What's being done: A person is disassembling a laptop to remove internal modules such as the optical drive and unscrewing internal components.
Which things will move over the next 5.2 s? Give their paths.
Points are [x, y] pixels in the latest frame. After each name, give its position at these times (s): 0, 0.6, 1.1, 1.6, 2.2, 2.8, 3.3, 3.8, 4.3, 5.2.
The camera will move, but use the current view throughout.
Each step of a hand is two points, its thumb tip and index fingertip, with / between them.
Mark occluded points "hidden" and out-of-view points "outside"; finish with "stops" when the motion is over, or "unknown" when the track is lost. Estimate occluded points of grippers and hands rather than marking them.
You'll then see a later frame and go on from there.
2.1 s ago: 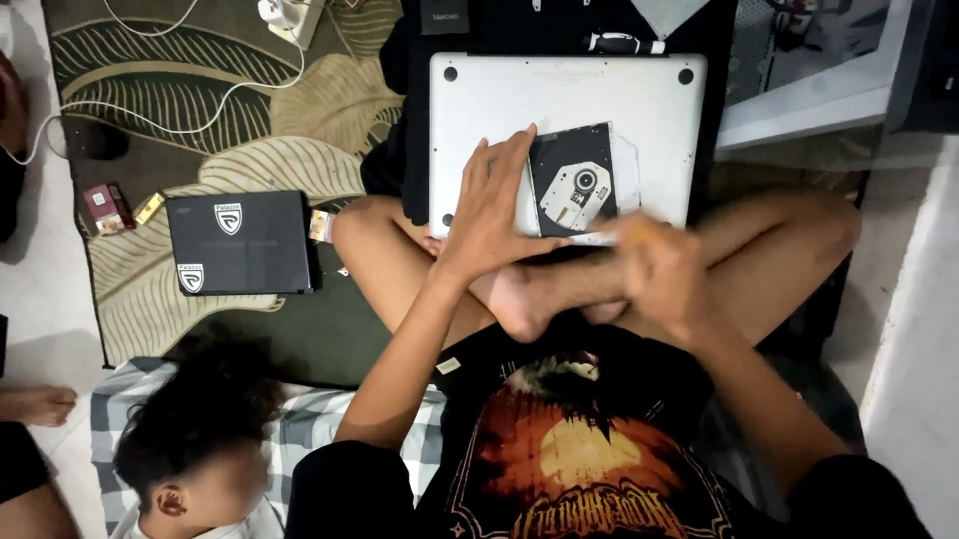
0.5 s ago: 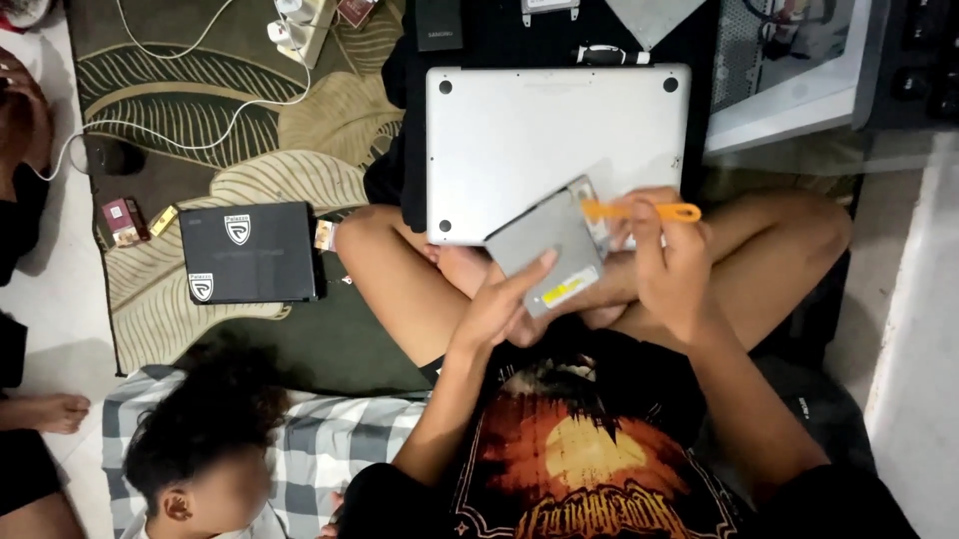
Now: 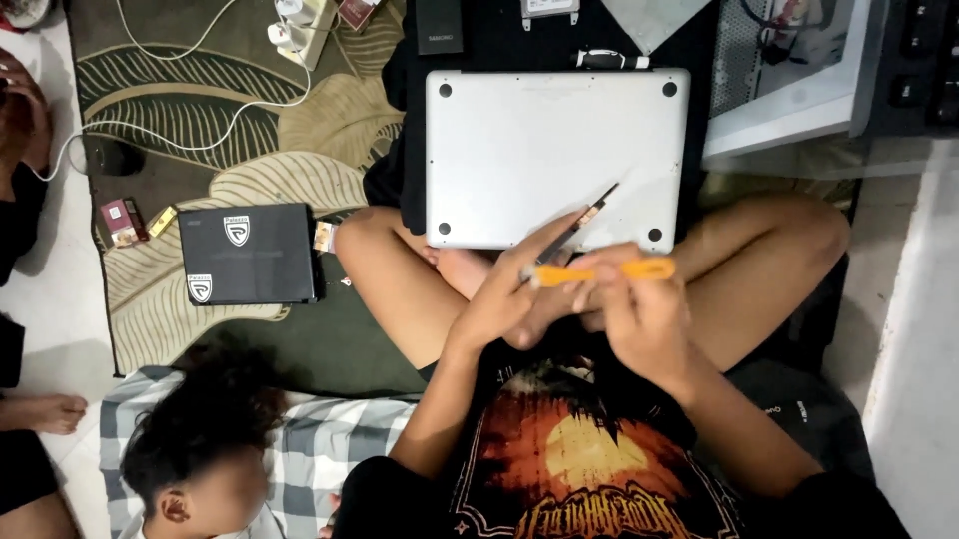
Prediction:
black and silver optical drive: [569, 234] [525, 251] [486, 209] [500, 199] [521, 205] [548, 226] [532, 227] [537, 241] [529, 249] [555, 208]
orange cleaning brush: [602, 273] [690, 175] [662, 238] [586, 294] [607, 218] [606, 196] [610, 195] [605, 188] [636, 174] [575, 240]
left hand: [557, 267]/[580, 217] [516, 251]/[495, 226] [441, 205]/[471, 194] [458, 201]/[476, 190] [430, 216]/[515, 188] [477, 221]/[546, 211] [445, 224]/[511, 210] [446, 232]/[514, 216] [440, 220]/[514, 210] [552, 228]/[548, 221]
right hand: [594, 261]/[570, 264] [692, 167]/[664, 170] [670, 230]/[634, 222] [563, 282]/[547, 277] [612, 217]/[586, 219] [608, 188]/[577, 190] [616, 182]/[586, 197] [612, 174]/[582, 189] [642, 163]/[614, 174] [549, 231]/[545, 247]

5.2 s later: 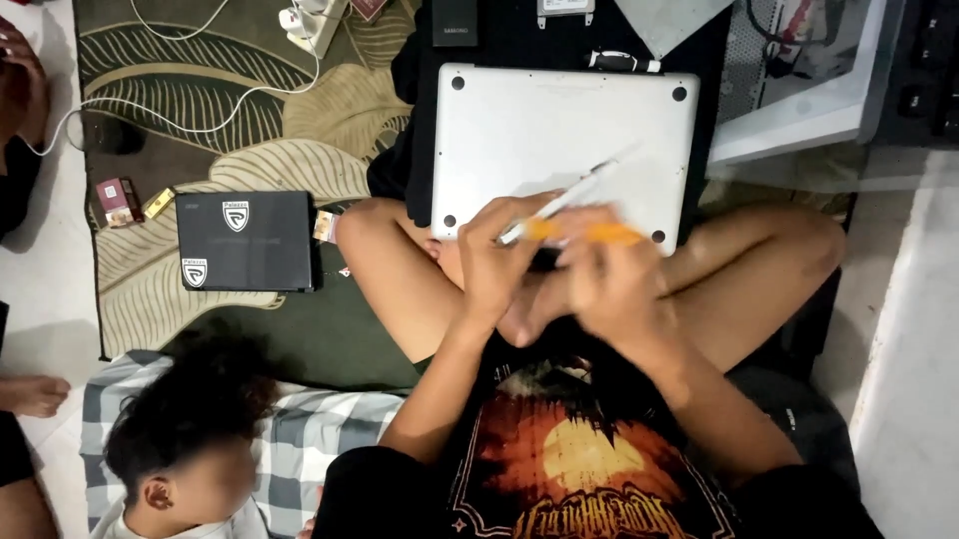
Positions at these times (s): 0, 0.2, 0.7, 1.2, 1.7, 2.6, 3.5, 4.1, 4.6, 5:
black and silver optical drive: [563, 201] [556, 208] [553, 216] [553, 247] [584, 277] [563, 184] [562, 170] [560, 165] [559, 157] [564, 164]
orange cleaning brush: [584, 232] [632, 214] [693, 172] [699, 176] [679, 246] [629, 188] [704, 118] outside outside outside
grey metal drive cover plate: [670, 19] [670, 19] [670, 19] [670, 19] [670, 19] [670, 19] [670, 19] [670, 19] outside outside
left hand: [559, 220]/[556, 213] [562, 221]/[552, 219] [549, 234]/[533, 239] [525, 265]/[511, 265] [542, 267]/[520, 208] [548, 181]/[505, 137] [562, 195]/[509, 117] [564, 188]/[510, 129] stops
right hand: [559, 222]/[553, 238] [625, 224]/[611, 215] [702, 156]/[672, 168] [711, 169]/[681, 161] [643, 259]/[677, 258] [585, 191]/[616, 206] [620, 150]/[677, 134] [645, 14]/outside outside outside

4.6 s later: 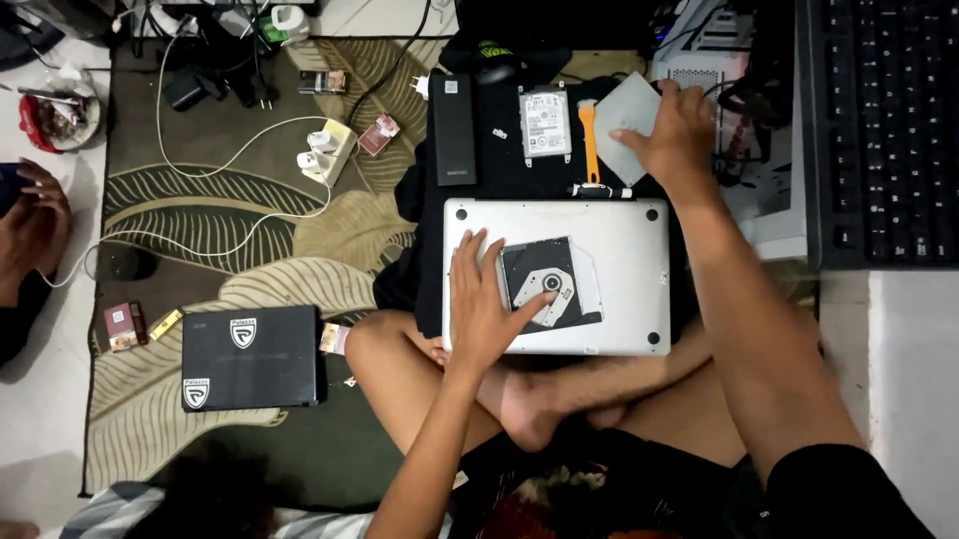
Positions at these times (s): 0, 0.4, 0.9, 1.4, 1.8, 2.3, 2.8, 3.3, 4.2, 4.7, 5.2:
black and silver optical drive: [550, 284] [555, 292] [563, 307] stops
orange cleaning brush: [589, 141] [589, 141] [589, 141] [589, 126] [588, 336] [575, 317] [596, 328] [581, 371] [626, 310] [586, 366] [614, 314]
grey metal drive cover plate: [635, 126] [647, 126] [504, 351] [480, 366] [509, 359] [531, 350] [518, 329] [537, 332] [551, 388] [525, 328] [540, 343]
left hand: [556, 292]/[500, 243] [552, 292]/[505, 245] [409, 332]/[462, 272] [393, 339]/[455, 282] [449, 308]/[500, 276] [461, 300]/[454, 314] [450, 286]/[450, 306] [463, 288]/[461, 314] [483, 310]/[565, 272] [439, 305]/[464, 301] [464, 310]/[510, 286]
right hand: [616, 134]/[666, 84] [652, 126]/[661, 115] [557, 238]/[554, 230] [594, 147]/[607, 154] [592, 326]/[602, 332] [579, 308]/[566, 321] [590, 335]/[584, 328] [577, 400]/[536, 358] [627, 306]/[616, 312] [581, 366]/[579, 368] [614, 308]/[601, 318]

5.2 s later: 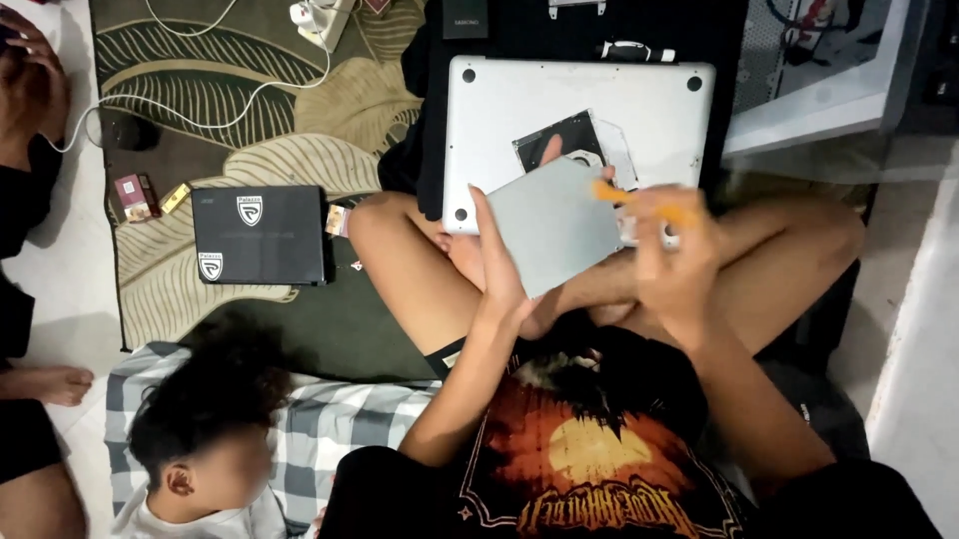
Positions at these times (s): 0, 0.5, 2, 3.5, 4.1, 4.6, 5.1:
orange cleaning brush: [644, 205] [671, 288] [717, 193] [631, 271] [674, 229] [657, 230] [600, 266]
grey metal drive cover plate: [554, 226] [538, 235] [559, 254] [513, 203] [534, 229] [542, 239] [555, 239]
left hand: [476, 199]/[529, 179] [447, 206]/[510, 180] [505, 274]/[535, 262] [439, 201]/[516, 156] [457, 210]/[509, 179] [470, 214]/[538, 194] [493, 218]/[564, 205]
right hand: [644, 202]/[628, 212] [676, 244]/[651, 273] [713, 174]/[679, 180] [603, 256]/[594, 268] [662, 215]/[644, 227] [648, 222]/[628, 234] [570, 256]/[554, 268]

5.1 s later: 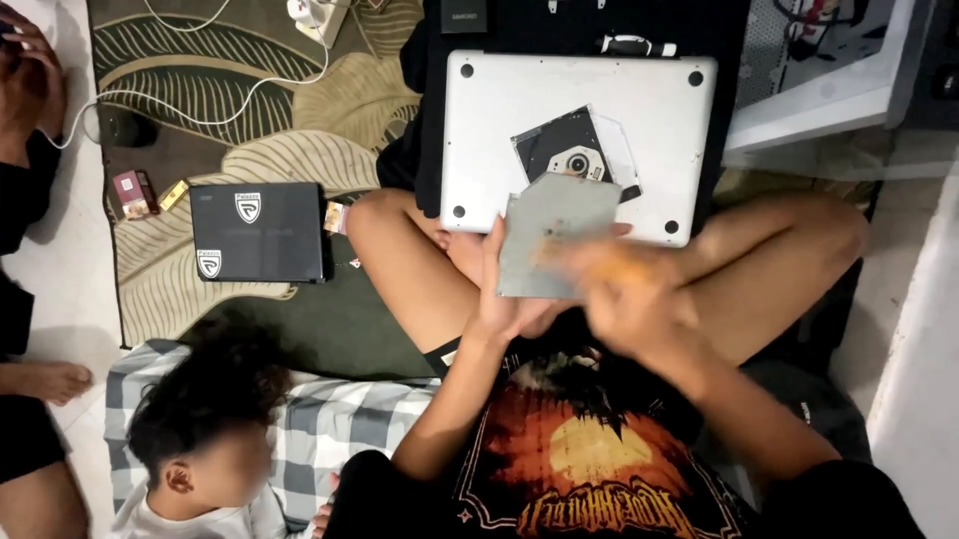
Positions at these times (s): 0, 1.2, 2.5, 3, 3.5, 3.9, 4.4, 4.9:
orange cleaning brush: [599, 264] [581, 237] [595, 259] [595, 218] [621, 257] [675, 181] [666, 137] [652, 121]
grey metal drive cover plate: [554, 237] [560, 224] [564, 192] [610, 220] [555, 203] [557, 234] [487, 274] [550, 274]
left hand: [492, 215]/[564, 203] [555, 230]/[542, 179] [531, 229]/[518, 184] [572, 281]/[556, 203] [536, 259]/[516, 195] [529, 281]/[511, 218] [467, 274]/[465, 233] [542, 285]/[573, 297]
right hand: [569, 254]/[553, 266] [579, 229]/[554, 221] [592, 255]/[567, 247] [585, 210]/[563, 205] [608, 261]/[581, 244] [666, 176]/[646, 197] [659, 129]/[673, 103] [583, 289]/[590, 231]

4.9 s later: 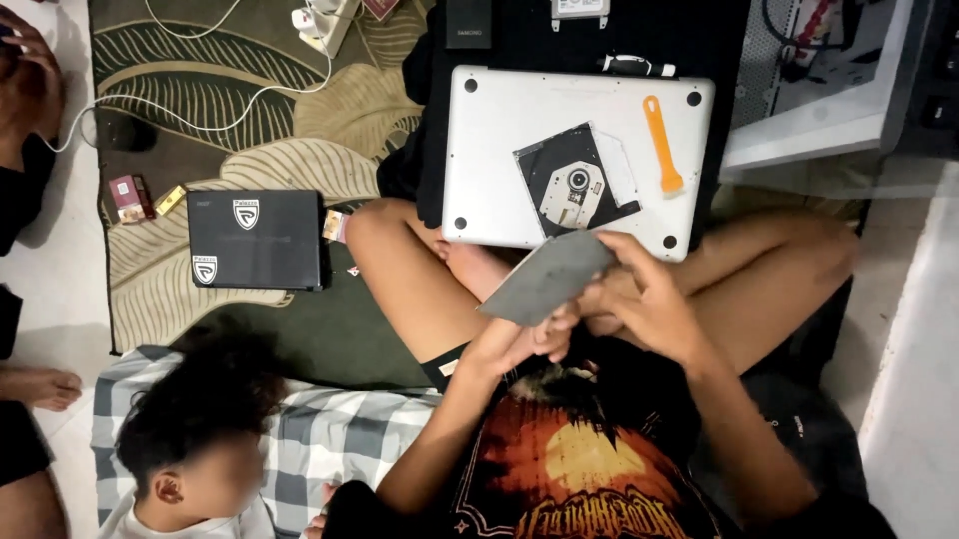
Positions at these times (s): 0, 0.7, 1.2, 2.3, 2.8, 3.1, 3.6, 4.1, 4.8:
black and silver optical drive: [575, 180] [570, 183] [570, 194] [577, 217] [555, 209] [551, 209] [533, 189] [502, 188] [526, 193]
grey metal drive cover plate: [548, 279] [645, 226] [634, 226] [676, 225] [671, 212] [662, 215] [655, 214] [641, 202] [597, 188]
left hand: [540, 290]/[570, 302] [565, 226]/[516, 146] [557, 217]/[538, 172] [491, 209]/[532, 184] [561, 238]/[532, 181] [561, 241]/[526, 179] [543, 221]/[505, 173] [516, 216]/[474, 172] [459, 190]/[512, 177]
right hand: [581, 294]/[588, 237] [680, 248]/[683, 232] [666, 253]/[701, 210] [705, 240]/[735, 189] [710, 237]/[733, 188] [705, 241]/[725, 194] [699, 239]/[718, 196] [678, 225]/[709, 188] [616, 237]/[631, 191]

